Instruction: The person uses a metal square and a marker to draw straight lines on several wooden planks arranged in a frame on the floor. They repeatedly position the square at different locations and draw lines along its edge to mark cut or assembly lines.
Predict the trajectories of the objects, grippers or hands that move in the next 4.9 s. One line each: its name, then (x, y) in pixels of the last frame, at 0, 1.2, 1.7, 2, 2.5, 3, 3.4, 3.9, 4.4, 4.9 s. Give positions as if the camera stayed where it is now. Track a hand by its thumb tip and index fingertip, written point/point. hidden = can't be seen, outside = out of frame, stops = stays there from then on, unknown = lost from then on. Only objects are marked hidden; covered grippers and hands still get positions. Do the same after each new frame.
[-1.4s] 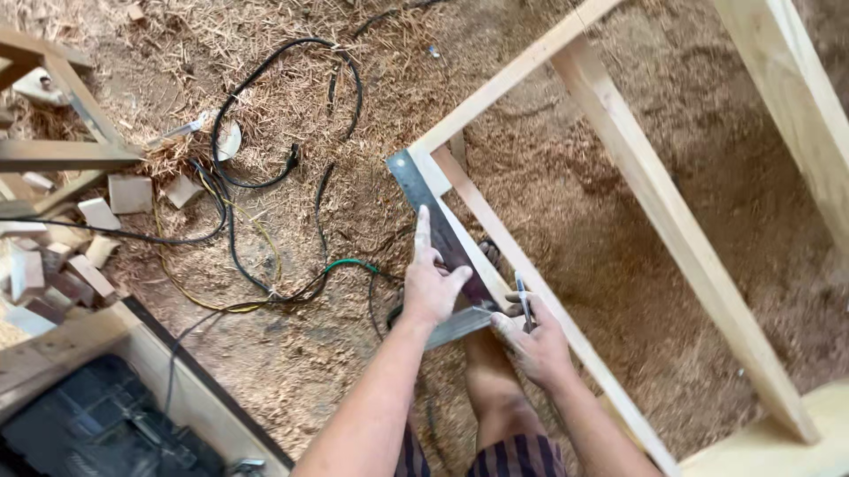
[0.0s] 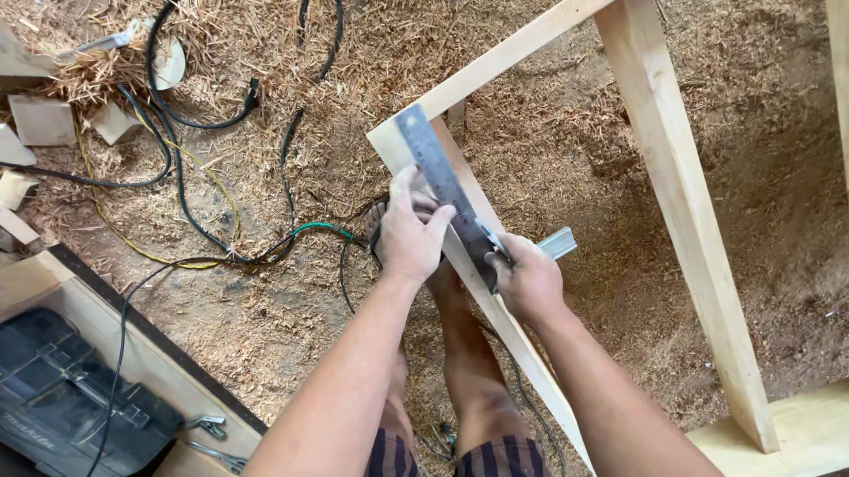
metal try square: (459, 209) (457, 195) (444, 228) (458, 208) (441, 169) stops
white marker pen with black tip: (495, 242) (484, 216) (453, 244) (469, 204) (370, 249) (321, 190) (262, 107) (326, 154) (359, 134) (382, 137)
left hand: (451, 215)/(415, 175) (436, 167)/(422, 141) (426, 203)/(428, 223) (433, 185)/(426, 173) (447, 150)/(441, 184) (411, 126)/(445, 173) (414, 128)/(453, 183) (411, 126)/(448, 183) stops
right hand: (491, 258)/(495, 242) (479, 231)/(486, 224) (467, 263)/(466, 232) (475, 228)/(484, 206) (362, 228)/(371, 235) (308, 164)/(316, 176) (260, 85)/(268, 98) (337, 151)/(335, 133) (376, 135)/(378, 138) (393, 135)/(398, 143)

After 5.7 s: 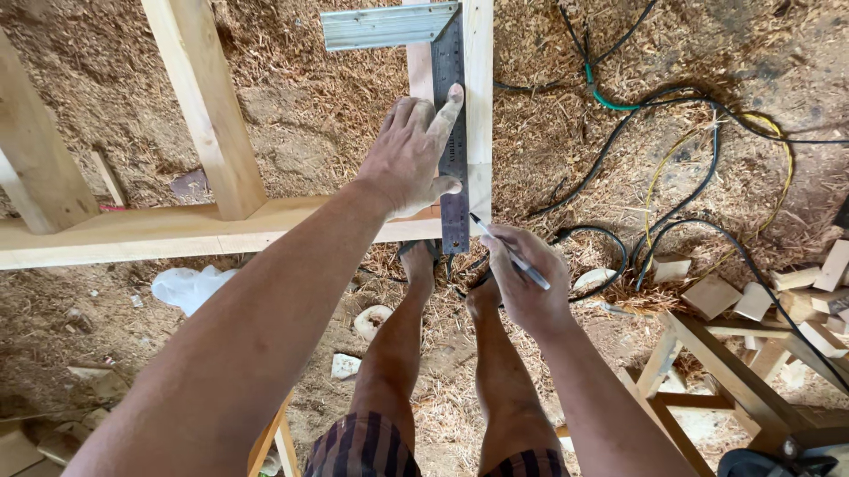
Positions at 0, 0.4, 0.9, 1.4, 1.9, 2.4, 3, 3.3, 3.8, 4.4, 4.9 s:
metal try square: (451, 122) (421, 119) (361, 204) (345, 182) (391, 193) (422, 199) stops
white marker pen with black tip: (511, 252) (552, 251) (504, 254) (526, 213) (539, 198) (533, 184) (547, 192) (560, 239) (478, 266) stops
left hand: (458, 190)/(451, 84) (446, 196)/(399, 95) (412, 223)/(289, 185) (325, 183)/(245, 154) (377, 219)/(371, 222) (400, 195)/(460, 188) (420, 207)/(470, 200) (400, 206)/(469, 200) (411, 208)/(469, 190) (444, 207)/(454, 184) (394, 207)/(469, 192)
right hand: (494, 240)/(489, 233) (532, 238)/(515, 250) (475, 257)/(468, 260) (490, 232)/(484, 205) (514, 197)/(505, 206) (513, 190)/(505, 195) (520, 199)/(517, 201) (558, 228)/(541, 225) (467, 264)/(462, 253) (477, 268)/(471, 254) (476, 265)/(467, 251)

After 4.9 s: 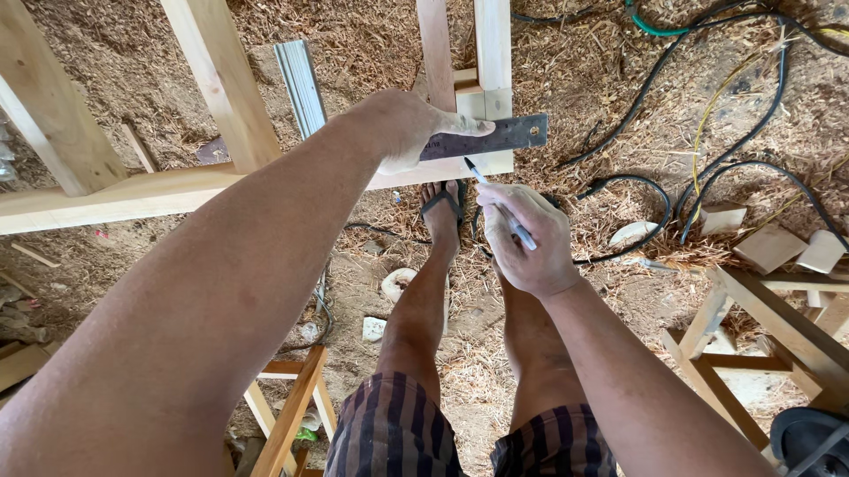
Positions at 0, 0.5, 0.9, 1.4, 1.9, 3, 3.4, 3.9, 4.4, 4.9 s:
metal try square: (431, 146) (431, 147) (433, 144) (355, 166) (452, 127) (468, 121) (468, 114) (465, 108) (466, 105) (468, 100)
white marker pen with black tip: (501, 204) (497, 205) (537, 200) (584, 245) (522, 203) (505, 195) (508, 190) (506, 184) stops
left hand: (405, 150)/(486, 129) (409, 151)/(483, 130) (399, 148)/(472, 129) (362, 189)/(330, 94) (460, 156)/(412, 80) (478, 149)/(467, 82) (477, 143)/(467, 62) (473, 165)/(460, 55) (475, 167)/(464, 50) (474, 176)/(463, 48)
right hand: (493, 205)/(483, 189) (491, 203)/(482, 187) (530, 200)/(522, 181) (563, 240)/(561, 223) (496, 212)/(497, 210) (484, 205)/(475, 187) (486, 201)/(480, 190) (483, 192)/(475, 197) (484, 191)/(477, 191) (485, 189)/(478, 185)

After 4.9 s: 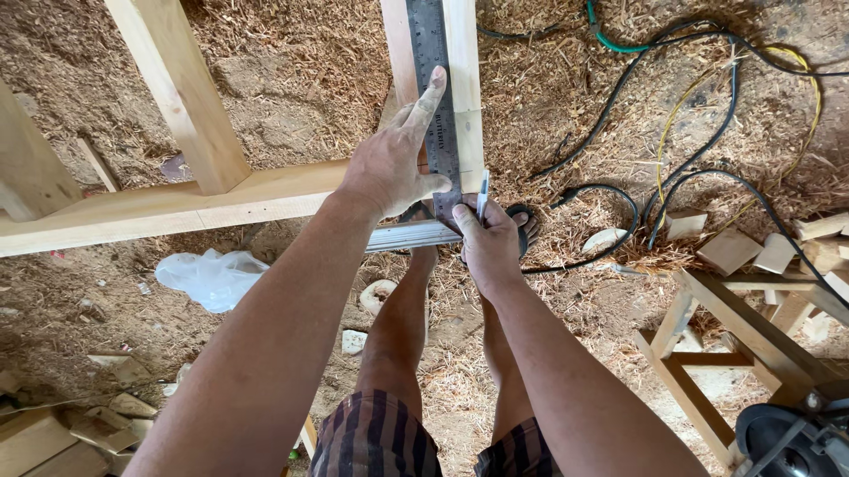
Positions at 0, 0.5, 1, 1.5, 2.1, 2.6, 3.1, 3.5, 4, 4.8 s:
metal try square: (439, 122) (437, 122) (437, 115) (436, 112) (439, 111) (438, 111) (438, 107) (438, 109) (371, 131) (530, 187)
white marker pen with black tip: (483, 199) (484, 201) (489, 194) (484, 193) (550, 174) (504, 154) (505, 213) (529, 218) (840, 193) outside
left hand: (447, 196)/(432, 73) (447, 169)/(434, 68) (444, 158)/(398, 68) (444, 170)/(404, 57) (449, 171)/(406, 49) (448, 170)/(408, 45) (452, 171)/(407, 50) (445, 177)/(403, 67) (395, 158)/(323, 90) (601, 273)/(489, 165)
right hand: (458, 208)/(451, 204) (457, 209)/(453, 209) (461, 201)/(458, 208) (459, 196)/(454, 207) (541, 166)/(518, 177) (490, 151)/(485, 131) (491, 203)/(483, 195) (516, 211)/(508, 197) (803, 174)/(782, 169) outside

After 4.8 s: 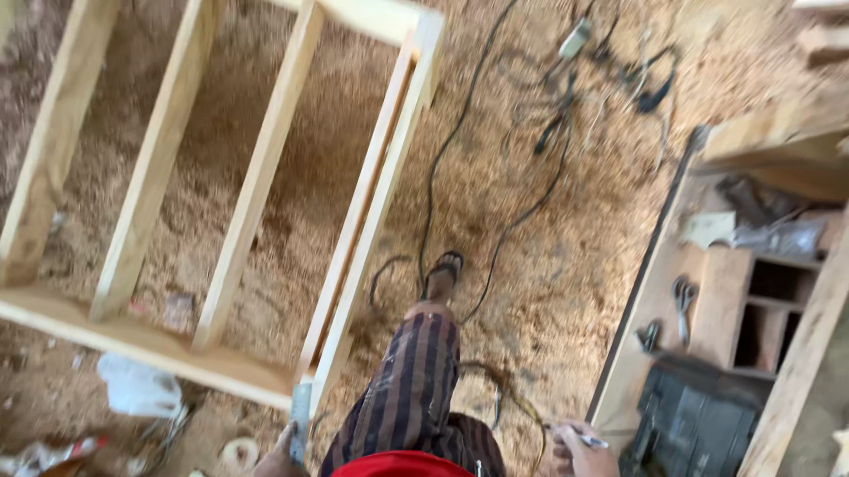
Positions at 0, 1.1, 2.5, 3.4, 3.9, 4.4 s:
metal try square: (300, 421) outside outside outside outside outside
white marker pen with black tip: (578, 437) hidden outside outside outside outside
left hand: (301, 463)/(294, 407) outside outside outside outside outside
right hand: (562, 419)/(557, 417) (711, 61)/(704, 78) outside outside stops

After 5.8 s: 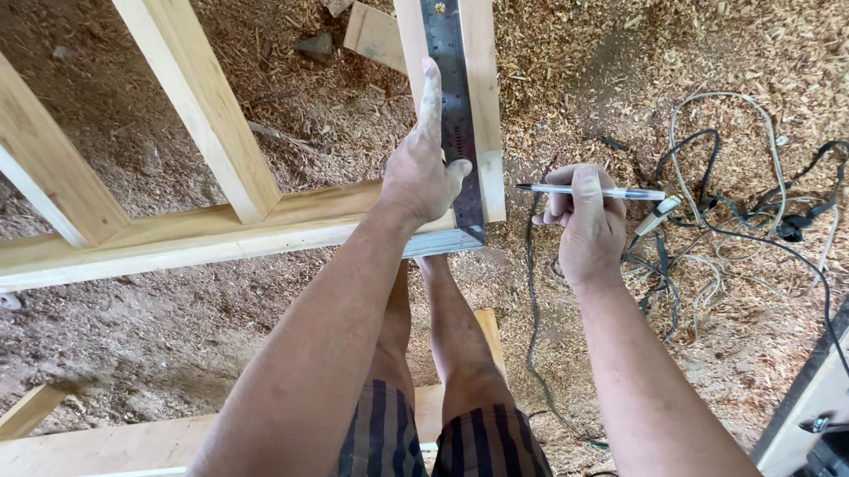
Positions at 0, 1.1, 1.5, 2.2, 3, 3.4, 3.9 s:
metal try square: (458, 126) (459, 129) (458, 127) (460, 131) (462, 132) (463, 130) (423, 170)
white marker pen with black tip: (592, 191) (532, 190) (524, 179) (528, 207) (525, 248) (535, 252) (513, 296)
left hand: (469, 165)/(421, 61) (468, 166)/(421, 60) (470, 166)/(421, 60) (467, 166)/(421, 66) (468, 165)/(421, 62) (465, 157)/(426, 53) (402, 200)/(426, 109)
right hand: (589, 170)/(551, 185) (516, 178)/(500, 165) (505, 171)/(492, 158) (507, 195)/(498, 189) (509, 234)/(500, 222) (522, 237)/(510, 226) (503, 281)/(489, 279)

